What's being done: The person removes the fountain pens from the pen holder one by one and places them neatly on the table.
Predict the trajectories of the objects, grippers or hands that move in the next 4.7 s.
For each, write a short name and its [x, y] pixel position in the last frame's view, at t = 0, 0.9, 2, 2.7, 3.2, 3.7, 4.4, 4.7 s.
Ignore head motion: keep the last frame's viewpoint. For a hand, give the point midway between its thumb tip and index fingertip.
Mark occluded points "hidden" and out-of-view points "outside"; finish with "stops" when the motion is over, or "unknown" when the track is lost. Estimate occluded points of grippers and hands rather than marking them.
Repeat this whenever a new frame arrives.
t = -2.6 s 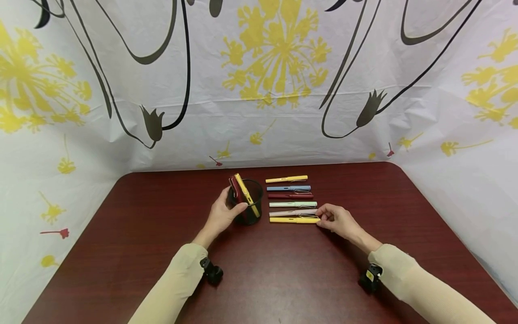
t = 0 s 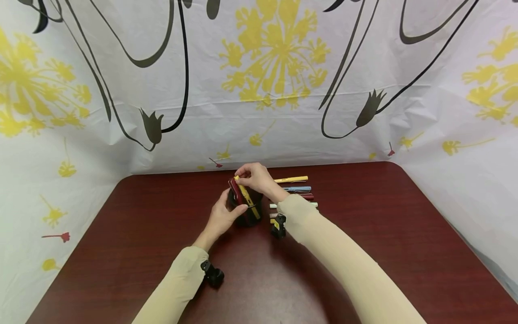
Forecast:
yellow fountain pen: [247, 196] [252, 186] [290, 176] [299, 212] [296, 220] [295, 227] stops
right hand: [241, 179] [255, 163] [318, 165] [326, 203] [323, 215] [322, 222] [322, 229] [322, 231]

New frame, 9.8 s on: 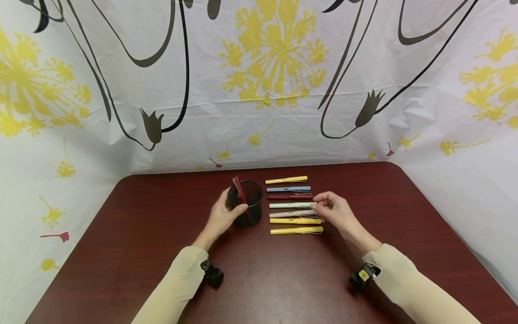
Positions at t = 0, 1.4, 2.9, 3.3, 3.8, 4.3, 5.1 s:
dark red fountain pen: [243, 197] [243, 197] [241, 195] [242, 195] [244, 193] [250, 189] [281, 182]
right hand: [317, 203] [247, 179] [238, 181] [239, 180] [248, 173] [268, 167] [309, 173]

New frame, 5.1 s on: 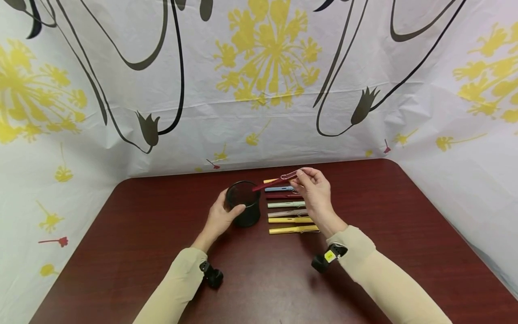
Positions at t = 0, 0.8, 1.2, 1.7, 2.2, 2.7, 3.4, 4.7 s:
dark red fountain pen: [278, 181] [297, 214] [298, 224] [296, 231] [296, 235] stops
right hand: [305, 171] [325, 206] [325, 216] [323, 223] [324, 229] [324, 236] stops

